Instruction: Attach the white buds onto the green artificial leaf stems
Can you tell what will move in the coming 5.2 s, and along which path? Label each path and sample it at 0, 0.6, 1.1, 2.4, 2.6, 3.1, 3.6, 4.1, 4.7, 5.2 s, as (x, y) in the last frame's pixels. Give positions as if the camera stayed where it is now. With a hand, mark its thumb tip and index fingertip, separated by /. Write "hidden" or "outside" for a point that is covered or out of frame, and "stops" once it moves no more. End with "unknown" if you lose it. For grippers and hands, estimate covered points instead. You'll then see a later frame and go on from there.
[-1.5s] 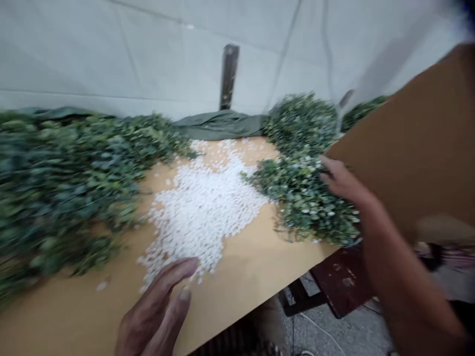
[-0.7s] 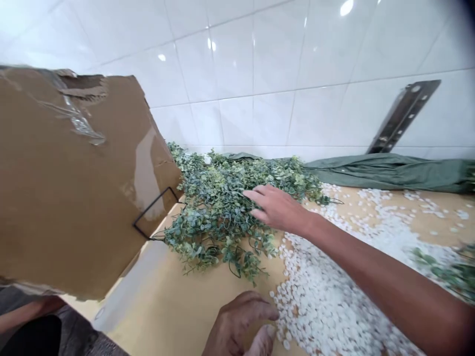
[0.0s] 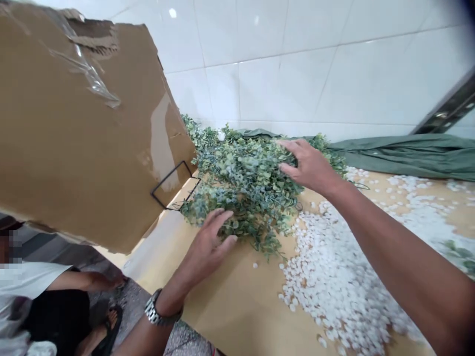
green artificial leaf sprig: hidden hidden (314, 235) (410, 271) (435, 311) (461, 289) outside outside outside outside
green artificial leaf sprig: hidden hidden (292, 234) (345, 249) (357, 295) (345, 261) (299, 238) stops
left hand: (230, 232)/(231, 214) (257, 258)/(259, 235) (288, 278)/(289, 266) (344, 245)/(355, 240) (346, 259)/(362, 261) (354, 270)/(353, 271) (320, 225)/(314, 204) outside/(429, 338) outside outside
right hand: (281, 165)/(275, 144) (285, 240)/(269, 213) (331, 242)/(312, 222) (468, 297)/outside outside outside outside outside outside outside

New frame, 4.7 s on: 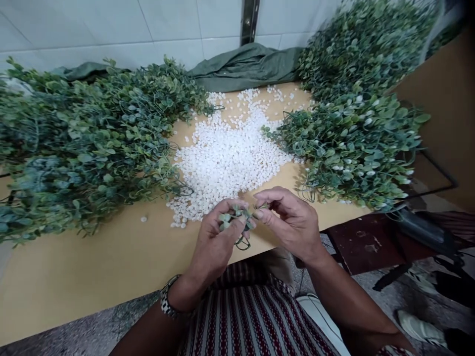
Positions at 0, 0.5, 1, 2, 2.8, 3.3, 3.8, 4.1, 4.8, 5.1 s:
green artificial leaf sprig: (237, 220) (230, 224) (214, 241) (210, 228) (211, 226) (211, 227) (216, 227) (218, 228) (221, 229) (223, 225)
white bud: hidden hidden hidden (233, 214) (232, 216) (229, 215) (232, 216) (233, 215) (236, 216) (242, 220)
left hand: (250, 216)/(250, 209) (251, 227)/(249, 230) (240, 241)/(235, 249) (227, 223)/(229, 230) (225, 224)/(227, 227) (222, 226)/(227, 229) (227, 225)/(232, 229) (227, 225)/(235, 228) (230, 223)/(238, 230) (234, 226)/(232, 220)
right hand: (256, 211)/(254, 201) (252, 224)/(247, 221) (239, 232)/(227, 230) (232, 215)/(236, 218) (232, 217)/(235, 219) (233, 218)/(232, 219) (238, 220)/(232, 220) (238, 220)/(232, 220) (241, 222)/(232, 221) (243, 221)/(236, 222)

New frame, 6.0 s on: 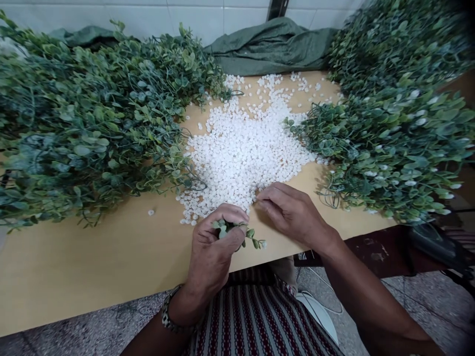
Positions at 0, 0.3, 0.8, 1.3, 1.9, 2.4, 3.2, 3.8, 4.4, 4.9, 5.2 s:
green artificial leaf sprig: (236, 232) (233, 229) (236, 233) (244, 229) (247, 234) (247, 237) (253, 236) (261, 247) (261, 248) (251, 261) (241, 256)
white bud: (263, 244) (259, 243) (265, 256) (279, 264) (278, 271) (272, 271) (271, 268) (274, 279) (277, 282) (265, 289) (257, 287)
white bud: hidden hidden (263, 207) (264, 220) (266, 225) (263, 228) (266, 228) hidden hidden hidden hidden
left hand: (247, 227)/(248, 230) (244, 225)/(243, 225) (248, 226)/(246, 231) (259, 228)/(259, 232) (259, 231)/(261, 239) (251, 235)/(258, 246) (262, 231)/(268, 238) (266, 248)/(266, 236) (268, 245)/(268, 254) (253, 249)/(252, 252) (242, 244)/(244, 248)
right hand: (264, 202)/(256, 203) (261, 201)/(255, 205) (266, 209)/(263, 212) (264, 223)/(266, 228) (267, 229)/(268, 232) (268, 233)/(263, 232) (274, 233)/(265, 230) (267, 245)/(262, 244) (273, 241)/(271, 249) (260, 243)/(256, 251) (257, 228)/(251, 229)

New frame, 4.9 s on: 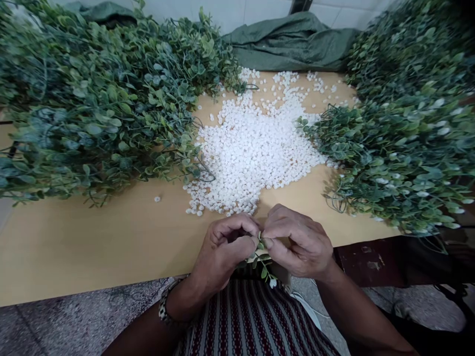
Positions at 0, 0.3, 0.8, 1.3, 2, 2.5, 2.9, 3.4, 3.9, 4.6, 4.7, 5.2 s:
green artificial leaf sprig: (259, 254) (250, 249) (240, 242) (245, 245) (257, 245) (263, 243) (265, 245) (272, 246) (275, 242) (272, 238) stops
white bud: (272, 283) (264, 280) (253, 269) (256, 272) (270, 275) (274, 272) (274, 280) (276, 282) (284, 275) (288, 269) (288, 270) (283, 276)
white bud: hidden hidden hidden hidden hidden (268, 223) (276, 227) (283, 230) stops
left hand: (262, 242)/(261, 245) (251, 236)/(253, 240) (239, 231)/(240, 235) (242, 233)/(245, 238) (255, 233)/(261, 239) (261, 234)/(266, 240) (265, 235)/(272, 241) (274, 235)/(280, 241) (276, 232)/(284, 242) (275, 231)/(282, 240) (274, 231)/(283, 242) (275, 234)/(282, 246)
right hand: (268, 237)/(265, 244) (265, 223)/(260, 223) (259, 213)/(254, 215) (267, 214)/(260, 211) (267, 226)/(260, 227) (270, 226)/(264, 217) (273, 230)/(277, 229) (280, 234)/(285, 232) (284, 232)/(289, 231) stops

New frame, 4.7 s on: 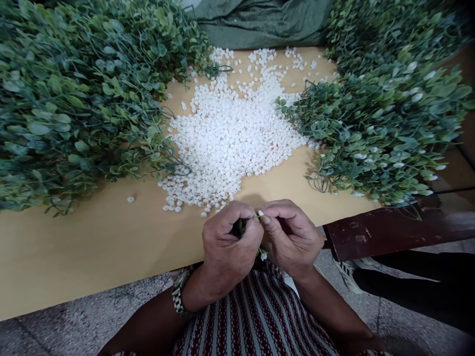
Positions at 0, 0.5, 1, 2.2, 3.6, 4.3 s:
green artificial leaf sprig: (247, 226) (246, 228) (246, 228) (249, 228) (257, 219) (255, 221)
white bud: (263, 256) (259, 263) (258, 264) (262, 262) (273, 253) (271, 255)
white bud: (260, 213) (261, 215) (259, 217) (261, 215) (270, 206) (267, 211)
left hand: (250, 219)/(258, 229) (251, 222)/(258, 233) (250, 222)/(256, 233) (254, 222)/(262, 232) (260, 213)/(265, 225) (257, 215)/(264, 227)
right hand: (263, 218)/(263, 216) (264, 219)/(263, 218) (264, 221)/(261, 220) (264, 226)/(260, 219) (272, 210)/(274, 211) (271, 215)/(268, 213)

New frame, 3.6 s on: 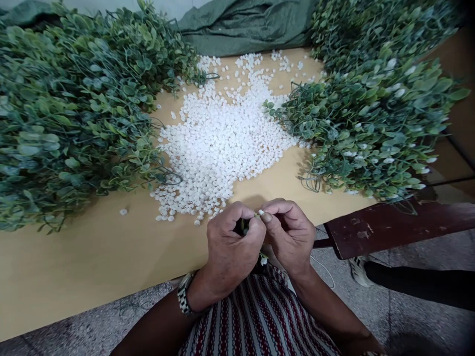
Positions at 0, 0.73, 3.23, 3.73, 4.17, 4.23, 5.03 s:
green artificial leaf sprig: (247, 225) (246, 228) (376, 117) (360, 116) hidden hidden hidden
right hand: (263, 215)/(264, 217) (262, 220)/(258, 219) (357, 134)/(373, 102) (353, 127)/(364, 99) unknown

